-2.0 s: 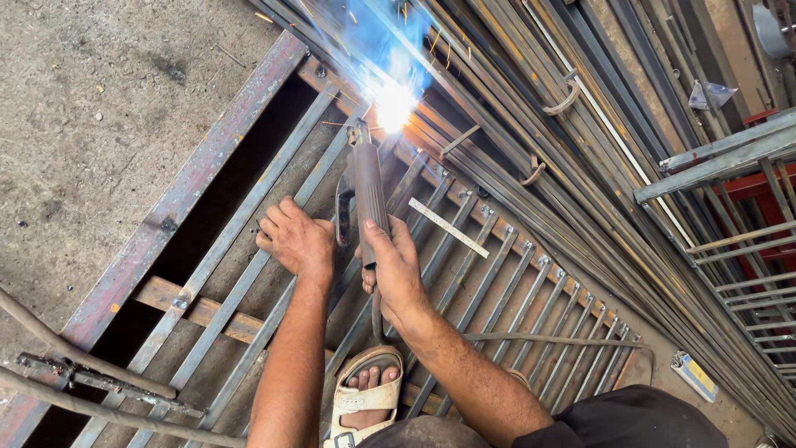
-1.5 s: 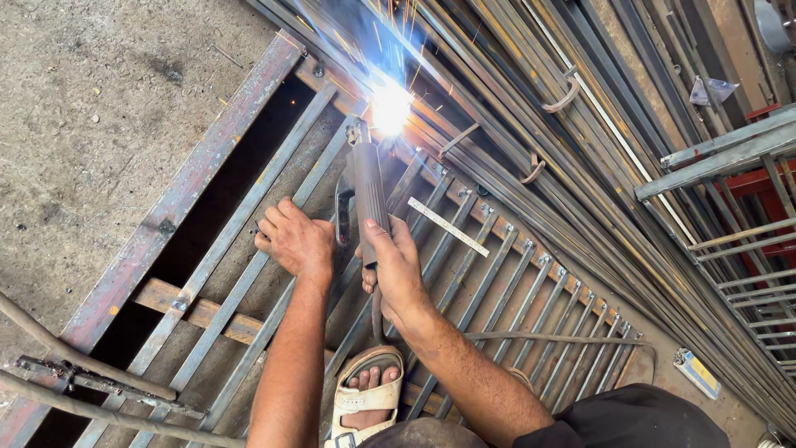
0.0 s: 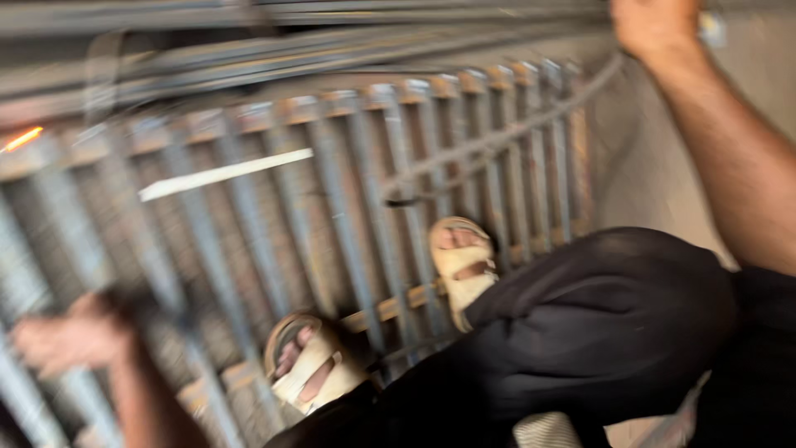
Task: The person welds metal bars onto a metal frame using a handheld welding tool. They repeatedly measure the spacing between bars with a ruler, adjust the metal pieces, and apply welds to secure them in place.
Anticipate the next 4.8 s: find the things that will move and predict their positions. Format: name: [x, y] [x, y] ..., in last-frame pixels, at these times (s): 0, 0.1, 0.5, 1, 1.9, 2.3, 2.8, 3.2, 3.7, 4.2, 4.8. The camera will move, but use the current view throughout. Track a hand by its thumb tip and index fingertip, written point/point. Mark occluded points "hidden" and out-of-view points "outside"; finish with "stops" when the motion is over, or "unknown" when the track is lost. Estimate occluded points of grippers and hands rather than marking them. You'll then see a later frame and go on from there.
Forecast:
welding electrode holder with cable: hidden [653, 75] [625, 170] [628, 148] hidden hidden hidden hidden hidden hidden hidden
short white ruler strip: [226, 174] [226, 174] [226, 174] [226, 174] [257, 143] [205, 121] [117, 137] [125, 134] stops
gray square steel bar: hidden hidden hidden hidden [143, 390] [146, 386] [149, 400] [148, 400] [153, 399] [153, 400] [92, 219]

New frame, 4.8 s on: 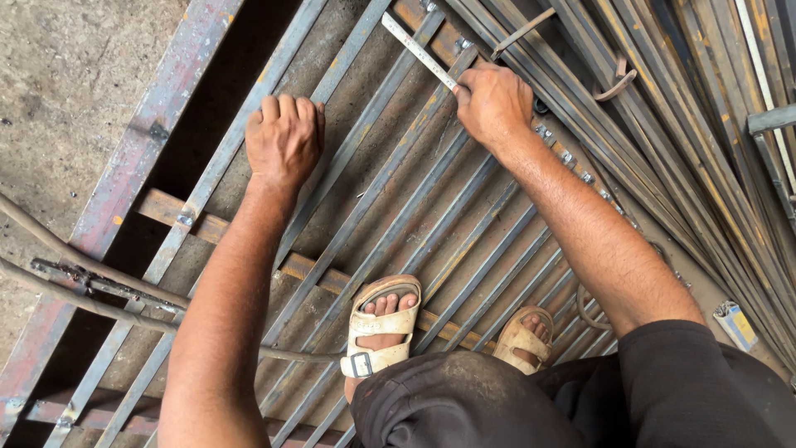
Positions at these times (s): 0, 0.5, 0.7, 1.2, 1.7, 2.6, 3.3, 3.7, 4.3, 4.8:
short white ruler strip: [423, 55] [436, 37] [403, 30] [398, 26] [399, 25] outside [441, 35] [427, 49] stops
gray square steel bar: [331, 81] [216, 260] [216, 260] [222, 254] [225, 251] [231, 250] [225, 254] [219, 257] [211, 268] [206, 279]
left hand: [323, 99]/[299, 115] [313, 90]/[251, 49] [288, 75]/[227, 50] [284, 76]/[256, 79] [284, 77]/[255, 81] [290, 76]/[267, 89] [287, 73]/[261, 84] [290, 72]/[259, 66] [328, 102]/[303, 99] [332, 107]/[308, 100]
right hand: [460, 92]/[464, 89] [465, 79]/[468, 75] [443, 66]/[446, 64] [432, 59]/[435, 57] [430, 59]/[433, 56] [394, 16]/[401, 13] [478, 76]/[481, 71] [460, 85]/[465, 83] stops

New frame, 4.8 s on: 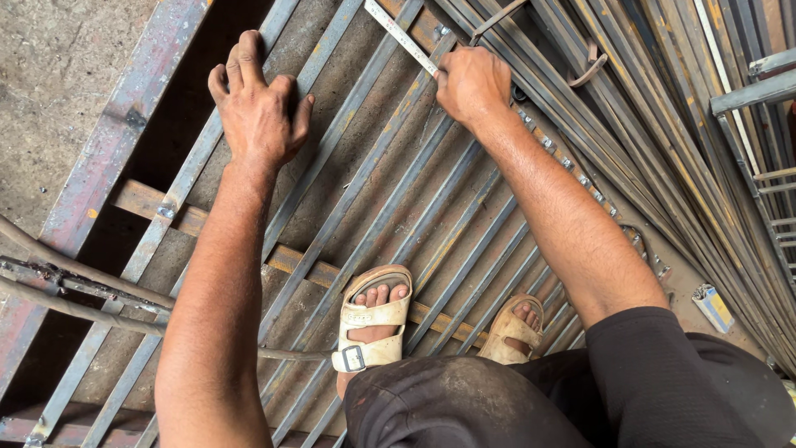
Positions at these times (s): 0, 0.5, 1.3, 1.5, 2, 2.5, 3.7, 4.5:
short white ruler strip: [404, 41] [406, 43] [407, 42] [409, 44] [398, 26] [385, 20] outside outside
gray square steel bar: [187, 276] [183, 280] [187, 278] [186, 278] [194, 271] [197, 266] [211, 253] [211, 248]
left hand: [313, 99]/[289, 93] [313, 99]/[290, 94] [314, 102]/[289, 98] [313, 103]/[288, 99] [316, 103]/[290, 102] [326, 99]/[282, 76] [334, 107]/[279, 61] [335, 110]/[280, 65]
right hand: [438, 74]/[442, 72] [440, 76]/[444, 74] [444, 79]/[448, 78] [447, 79]/[450, 76] [432, 56]/[436, 54] [412, 45]/[417, 44] [393, 24]/[396, 20] [376, 10]/[379, 5]

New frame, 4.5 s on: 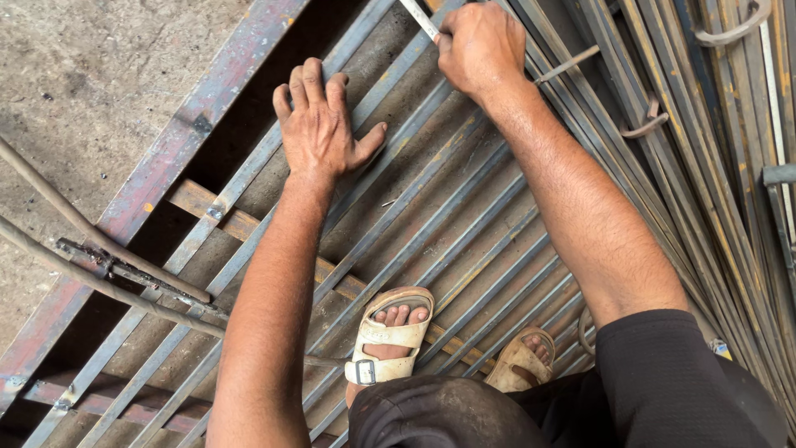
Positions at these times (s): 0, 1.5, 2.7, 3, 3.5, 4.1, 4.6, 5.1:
short white ruler strip: [422, 20] [462, 68] [478, 44] [443, 36] [443, 36] [443, 36] [442, 38] [470, 17]
gray square steel bar: [246, 249] [214, 282] [226, 268] [229, 268] [226, 270] [229, 265] stops
left hand: [382, 129]/[336, 79] [370, 113]/[351, 94] [371, 112]/[351, 99] [372, 115]/[352, 102] [370, 114]/[339, 68] stops
right hand: [439, 37]/[443, 32] [494, 112]/[496, 110] [509, 90]/[513, 89] [478, 74]/[484, 72] [475, 73]/[482, 71] [474, 72]/[478, 69] [473, 74]/[478, 71] [493, 44]/[494, 38]

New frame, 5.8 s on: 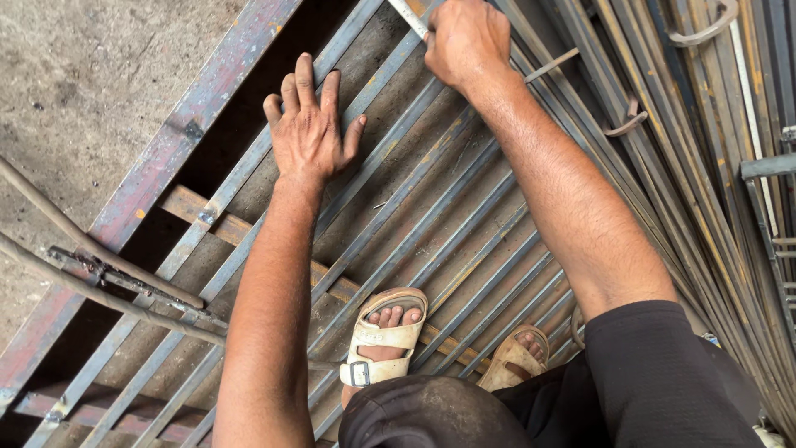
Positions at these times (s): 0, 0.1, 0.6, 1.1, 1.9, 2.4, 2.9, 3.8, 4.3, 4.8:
short white ruler strip: [409, 17] [400, 23] [448, 222] [458, 234] [472, 187] [446, 67] [446, 68] [445, 68] [446, 70] [462, 63]
gray square steel bar: [234, 261] [231, 265] [350, 76] [315, 73] [350, 83] [210, 282] [208, 286] [201, 298] [196, 303] [208, 287]
left hand: [361, 121]/[330, 73] [360, 119]/[329, 72] [334, 114]/[299, 72] [299, 115]/[268, 75] [342, 110]/[324, 92] [359, 108]/[339, 94] [365, 107]/[344, 92] [364, 107]/[341, 101] stops
right hand: [427, 39]/[433, 36] [427, 52]/[430, 49] [489, 237]/[487, 231] [558, 271]/[564, 268] [500, 193]/[510, 190] [467, 96]/[469, 94] [470, 93]/[469, 92] [469, 93]/[471, 92] [469, 95]/[471, 92] [472, 77]/[475, 73]

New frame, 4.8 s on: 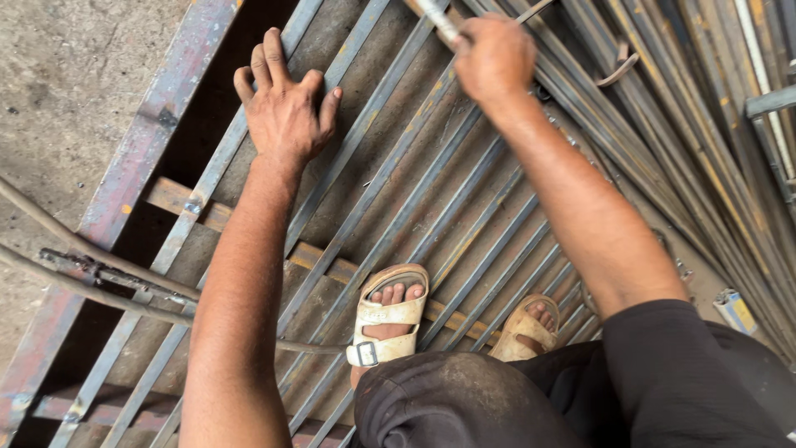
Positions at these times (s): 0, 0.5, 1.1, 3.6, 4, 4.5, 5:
short white ruler strip: [440, 20] [410, 12] [410, 14] [449, 175] stops
gray square steel bar: [205, 279] [207, 277] [205, 277] [216, 231] [276, 54] [313, 46] [220, 261]
left hand: [344, 82]/[319, 81] [347, 77]/[322, 78] [345, 80]/[321, 80] [255, 103]/[225, 92] [281, 99]/[249, 91] [307, 90]/[278, 82] [343, 81]/[320, 71]
right hand: [453, 35]/[456, 31] [425, 15]/[425, 13] [424, 20]/[425, 21] [676, 315]/[655, 317] [757, 287]/[738, 291] outside outside

